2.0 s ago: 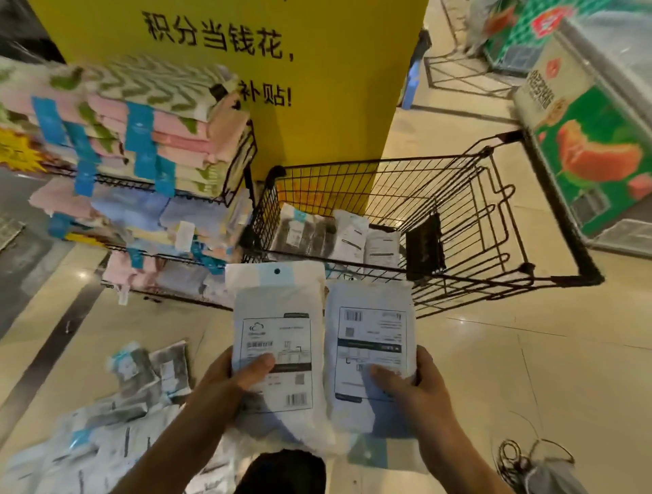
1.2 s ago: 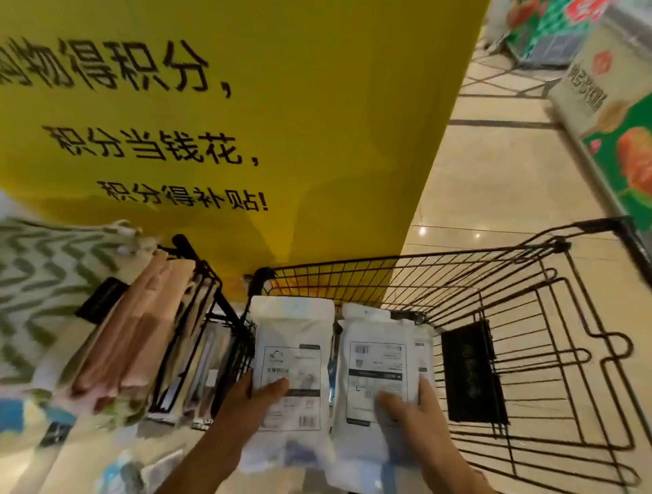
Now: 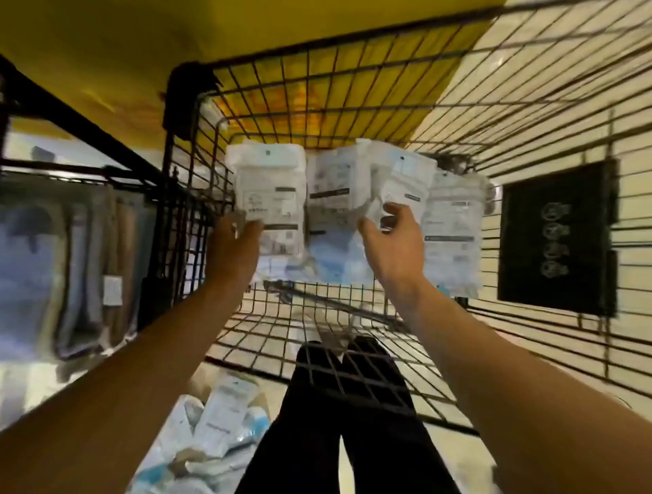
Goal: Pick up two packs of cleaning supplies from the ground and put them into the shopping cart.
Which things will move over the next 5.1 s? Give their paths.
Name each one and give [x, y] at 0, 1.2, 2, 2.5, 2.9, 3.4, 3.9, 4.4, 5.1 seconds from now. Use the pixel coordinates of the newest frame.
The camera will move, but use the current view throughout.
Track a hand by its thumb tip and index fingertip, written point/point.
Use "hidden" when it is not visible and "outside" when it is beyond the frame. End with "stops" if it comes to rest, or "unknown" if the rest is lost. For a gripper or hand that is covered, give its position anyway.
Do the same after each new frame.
left hand: [261, 220]/[252, 218] outside outside outside outside outside outside outside outside
right hand: [363, 213]/[383, 205] outside outside outside outside outside outside outside outside

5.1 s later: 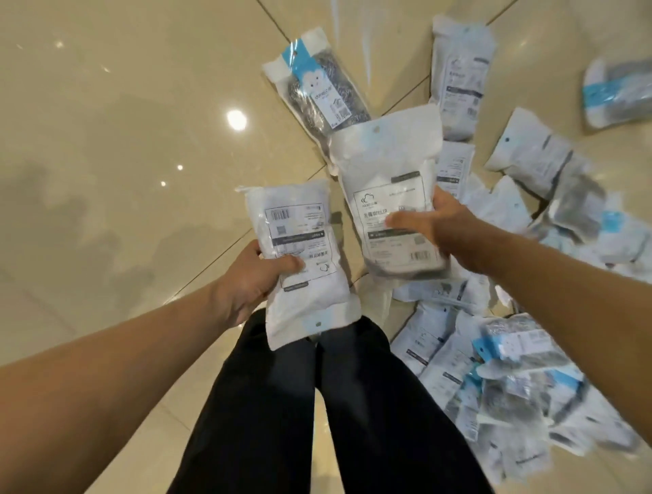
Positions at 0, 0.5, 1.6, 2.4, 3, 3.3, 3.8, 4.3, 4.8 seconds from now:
white scourer pack: [301, 260] hidden hidden hidden hidden hidden outside outside outside
white scourer pack: [392, 194] hidden hidden hidden hidden hidden hidden hidden outside

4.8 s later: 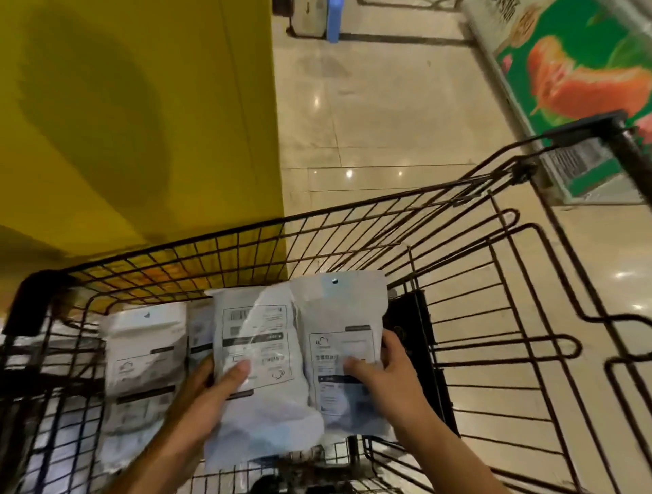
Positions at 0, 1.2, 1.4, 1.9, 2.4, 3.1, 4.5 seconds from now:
white scourer pack: [260, 372] [268, 352] [267, 338] [267, 338] [267, 338] [267, 338] hidden
white scourer pack: [343, 351] [335, 342] [337, 358] [337, 358] [337, 358] hidden hidden
left hand: [248, 354]/[239, 343] [272, 374]/[253, 343] [252, 420]/[220, 374] outside unknown
right hand: [345, 366]/[360, 336] [340, 374]/[362, 349] [361, 428]/[373, 404] outside outside unknown

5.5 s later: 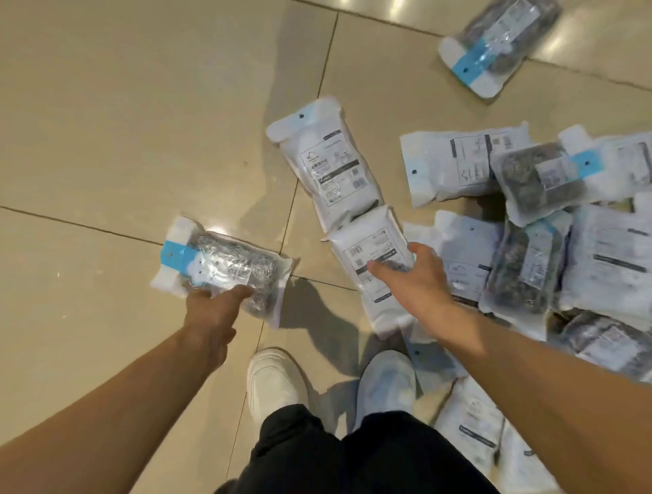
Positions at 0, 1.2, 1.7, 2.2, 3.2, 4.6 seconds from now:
clear-front steel scourer pack: [224, 270] [206, 471] hidden hidden hidden hidden
white scourer pack: [377, 267] outside hidden hidden hidden hidden

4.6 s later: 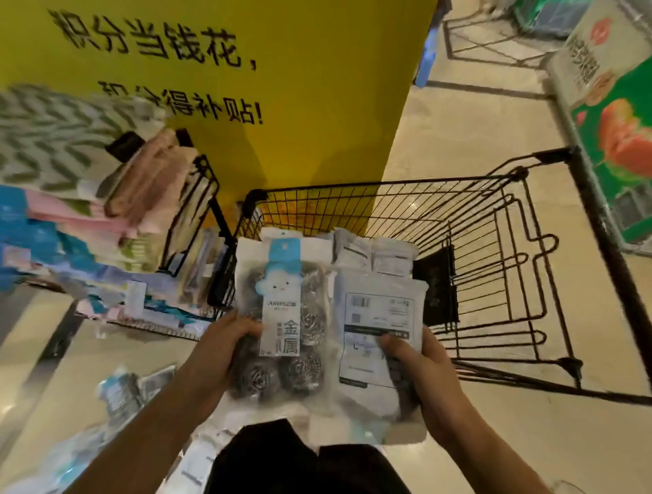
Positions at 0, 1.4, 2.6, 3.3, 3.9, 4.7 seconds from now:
clear-front steel scourer pack: [282, 326] [279, 263] [276, 260] [276, 260] hidden hidden
white scourer pack: [375, 351] [322, 264] [315, 265] [315, 265] hidden hidden
left hand: [261, 331]/[269, 321] [274, 259]/[267, 255] [247, 273]/[244, 264] outside unknown
right hand: [383, 344]/[389, 323] [320, 256]/[333, 254] [350, 265]/[348, 267] [223, 429]/[226, 429] outside unknown

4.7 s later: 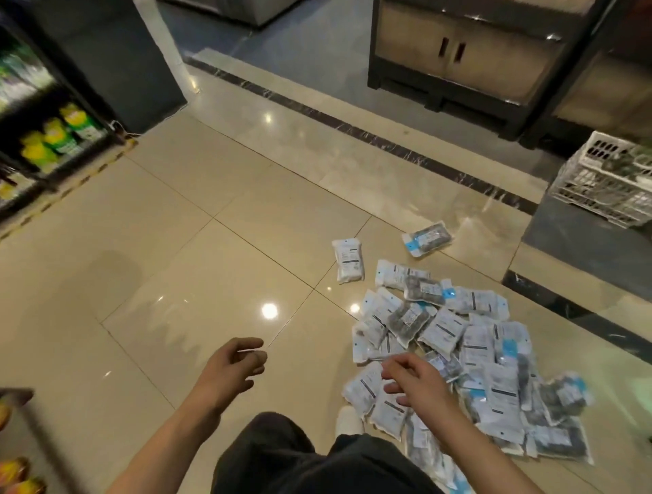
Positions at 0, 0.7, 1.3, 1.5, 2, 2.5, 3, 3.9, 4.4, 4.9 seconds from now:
white scourer pack: [348, 260] [348, 260] [348, 260] [348, 260] [349, 261] [346, 268] [378, 214] [439, 206] [429, 339] outside
white scourer pack: [377, 314] [377, 314] [377, 314] [377, 314] [378, 316] [367, 298] [402, 266] [428, 265] [363, 406] outside
left hand: [263, 357]/[263, 347] [304, 216]/[306, 215] [349, 257]/[348, 251] [347, 270]/[336, 259] [353, 269]/[341, 268] [346, 274]/[346, 273] [363, 213]/[373, 214] [407, 191]/[435, 203] [400, 306]/[431, 330] outside
right hand: [385, 364]/[383, 367] [388, 267]/[384, 269] [374, 290]/[373, 293] [381, 314]/[386, 330] [373, 315]/[383, 341] [360, 297]/[367, 305] [384, 266]/[401, 278] [414, 258]/[438, 283] [355, 391]/[362, 444] outside

